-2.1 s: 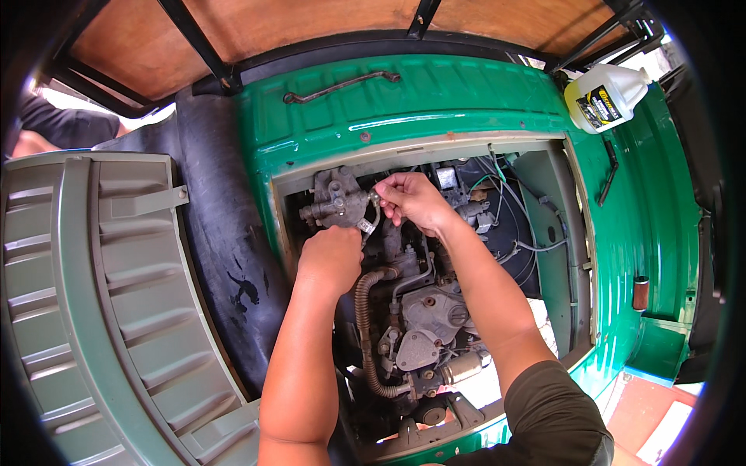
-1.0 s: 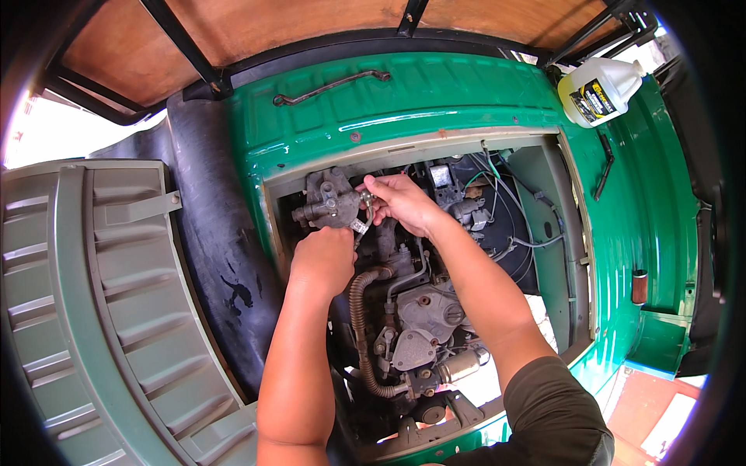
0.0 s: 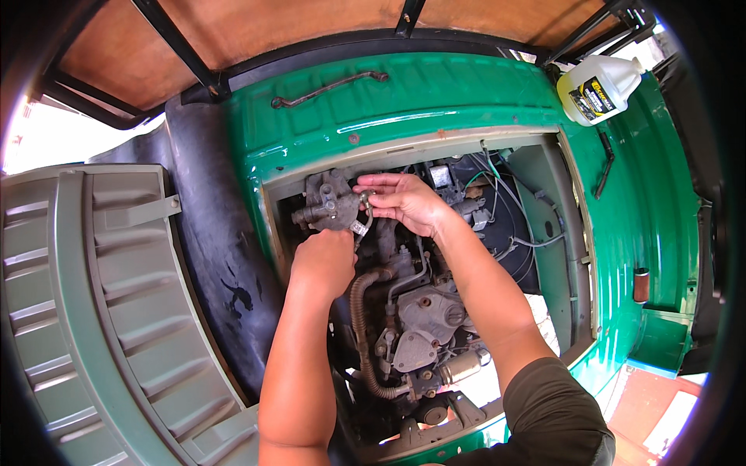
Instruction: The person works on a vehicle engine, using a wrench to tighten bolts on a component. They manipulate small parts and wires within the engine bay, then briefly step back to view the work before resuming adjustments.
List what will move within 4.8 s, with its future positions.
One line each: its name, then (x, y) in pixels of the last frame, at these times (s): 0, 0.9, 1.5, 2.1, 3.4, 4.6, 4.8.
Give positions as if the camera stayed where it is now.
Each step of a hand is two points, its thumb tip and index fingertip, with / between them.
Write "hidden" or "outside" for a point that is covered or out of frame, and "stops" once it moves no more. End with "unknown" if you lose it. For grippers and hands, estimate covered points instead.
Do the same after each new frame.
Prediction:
metal banjo bolt: (365, 197) (377, 192) hidden hidden (443, 311) hidden hidden
fuel hose with banjo fitting and white tag: (359, 228) (366, 226) (383, 221) (389, 213) (351, 225) (345, 233) (344, 233)
left hand: (350, 259)/(340, 254) (356, 257)/(346, 250) (386, 245)/(375, 243) (390, 238)/(380, 238) (340, 256)/(330, 256) (337, 269)/(329, 260) (335, 269)/(328, 260)
right hand: (368, 194)/(361, 182) (360, 204)/(358, 192) (389, 171)/(382, 169) (407, 157)/(398, 156) (447, 287)/(442, 277) (412, 418)/(397, 427) (410, 417)/(395, 427)

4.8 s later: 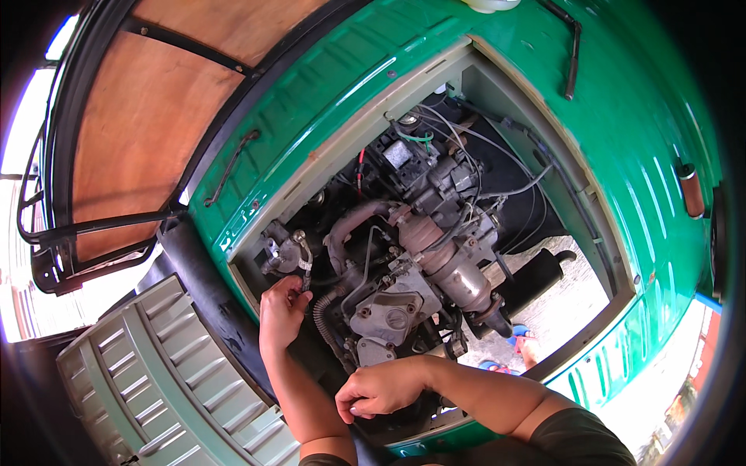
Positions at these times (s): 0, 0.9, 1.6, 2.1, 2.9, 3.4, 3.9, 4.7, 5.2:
metal banjo bolt: hidden hidden (388, 319) (390, 302) (314, 242) (287, 230) (258, 264) hidden hidden
fuel hose with banjo fitting and white tag: (305, 264) (298, 265) (304, 261) (305, 264) (303, 272) (285, 275) (277, 281) hidden hidden
left hand: (308, 296)/(299, 291) (303, 298)/(296, 288) (314, 288)/(306, 272) (315, 284)/(305, 276) (318, 284)/(286, 238) (301, 274)/(269, 249) (296, 278)/(264, 261) (279, 276)/(267, 264) (278, 276)/(262, 256)
right hand: (359, 415)/(354, 421) (360, 412)/(355, 418) (373, 299)/(365, 301) (385, 280)/(377, 282) (309, 218)/(302, 218) (284, 206)/(278, 203) (256, 248)/(246, 245) (242, 273)/(246, 274) (236, 267)/(238, 270)

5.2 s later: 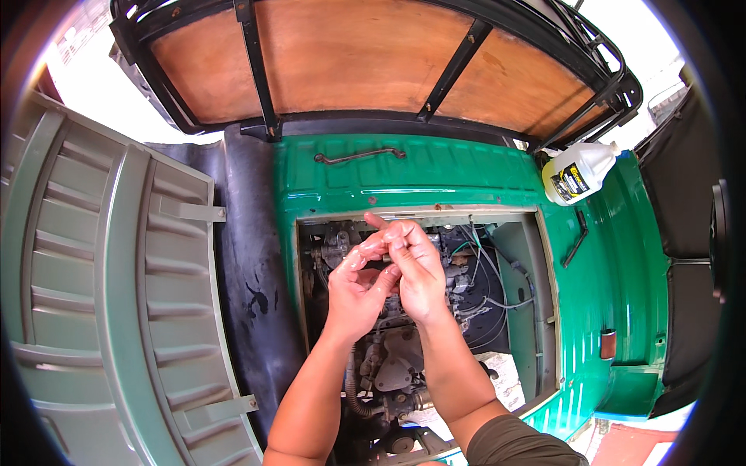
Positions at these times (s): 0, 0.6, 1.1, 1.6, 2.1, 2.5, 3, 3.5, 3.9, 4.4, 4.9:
metal banjo bolt: hidden (402, 260) (402, 261) (417, 272) (415, 271) (404, 269) (395, 260) (397, 263) (377, 247) (366, 250) (365, 247)
fuel hose with banjo fitting and white tag: hidden hidden (395, 285) (409, 292) (406, 292) (394, 294) (380, 286) (387, 287) (366, 272) (356, 271) hidden
left hand: (396, 265)/(389, 242) (392, 264)/(388, 246) (388, 263)/(386, 262) (408, 275)/(408, 271) (410, 275)/(406, 265) (400, 272)/(397, 263) (381, 260)/(373, 252) (388, 265)/(391, 257) (368, 284)/(359, 275) (350, 289)/(348, 286) unknown
right hand: (397, 234)/(388, 237) (394, 258)/(394, 251) (412, 263)/(398, 242) (427, 276)/(423, 260) (424, 276)/(422, 263) (412, 273)/(411, 260) (402, 260)/(399, 252) (404, 264)/(393, 248) (380, 241)/(371, 239) (366, 239)/(361, 244) (365, 237)/(367, 255)

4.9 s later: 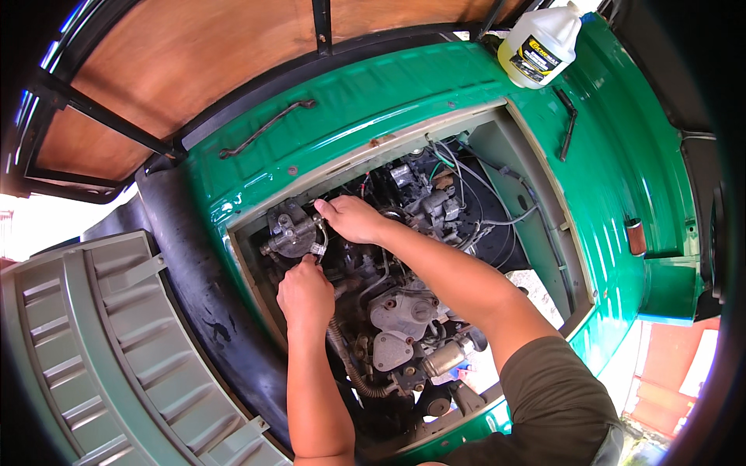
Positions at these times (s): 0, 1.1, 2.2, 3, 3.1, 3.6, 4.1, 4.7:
black hinged socket wrench: (571, 126) (571, 126) (571, 126) (571, 126) (571, 126) (577, 123) (385, 205) (372, 206)
right hand: (315, 207)/(329, 222) (316, 197)/(332, 226) (318, 201)/(334, 223) (318, 211)/(321, 223) (345, 196)/(356, 198) (572, 146)/(577, 147) (419, 230)/(416, 215) (402, 226)/(408, 224)

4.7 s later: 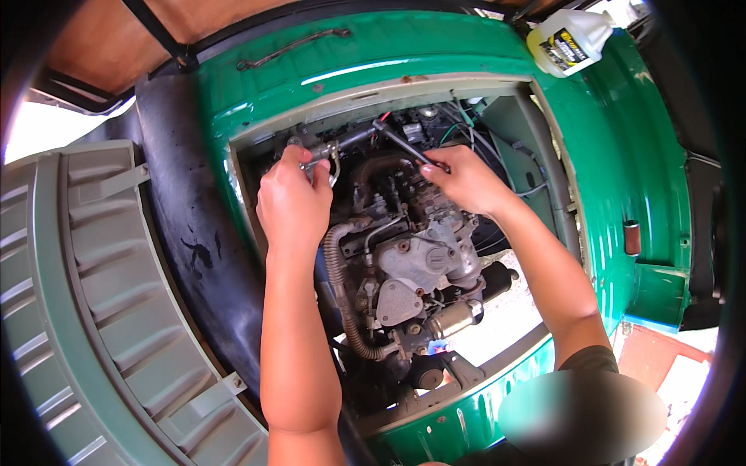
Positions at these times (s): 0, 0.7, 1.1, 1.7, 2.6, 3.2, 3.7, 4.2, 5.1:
black hinged socket wrench: (400, 142) (402, 145) (409, 150) (395, 145) (415, 126) (409, 122) (401, 141) (407, 149) (394, 137)
left hand: (322, 166)/(306, 164) (320, 179)/(307, 166) (342, 161)/(334, 142) (337, 159)/(329, 142) (339, 159)/(333, 141) (366, 172)/(363, 127) (367, 163)/(357, 151) (364, 154)/(352, 146) (370, 153)/(361, 145)
right hand: (424, 171)/(428, 173) (403, 187)/(413, 193) (400, 196)/(401, 188) (389, 204)/(390, 178) (433, 153)/(424, 146) (418, 138)/(442, 147) (416, 156)/(437, 164) (439, 205)/(441, 187) (411, 220)/(430, 224)

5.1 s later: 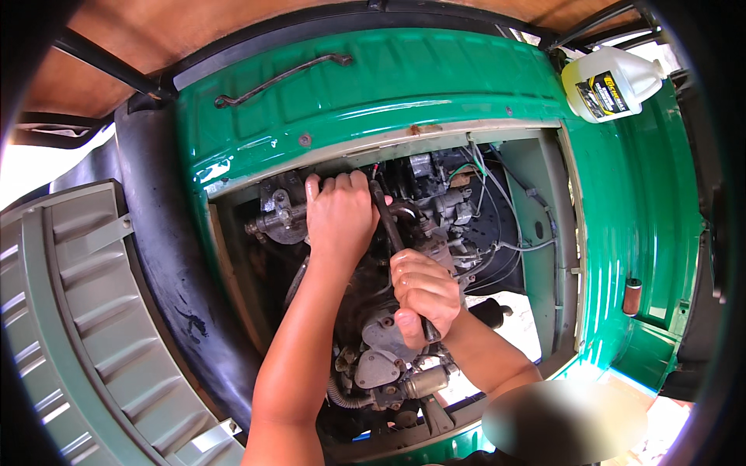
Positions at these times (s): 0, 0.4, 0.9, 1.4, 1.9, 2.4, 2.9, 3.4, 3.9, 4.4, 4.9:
offset ring wrench: (281, 77) (281, 77) (281, 77) (281, 77) (281, 77) (281, 77) (281, 77) (281, 77) (290, 88) (330, 228) (341, 214)
black hinged socket wrench: (388, 221) (394, 218) (417, 217) (414, 222) (413, 218) (627, 200) (624, 226) (624, 235) stops
left hand: (368, 198)/(359, 190) (357, 203)/(343, 188) (256, 193)/(255, 188) (276, 188)/(275, 204) (273, 179)/(273, 192) (188, 125)/(209, 180) (229, 130)/(225, 164) (289, 217)/(275, 208) (158, 121)/(165, 142) (281, 206)/(278, 203) (280, 209)/(281, 203)
right hand: (395, 310)/(417, 309) (380, 328)/(418, 312) (382, 309)/(408, 308) (388, 300)/(416, 305) (377, 304)/(410, 308) (601, 259)/(597, 263) (604, 249)/(609, 246) (473, 172)/(479, 155) (313, 90)/(303, 86) (353, 238)/(350, 229) (354, 222)/(366, 218)

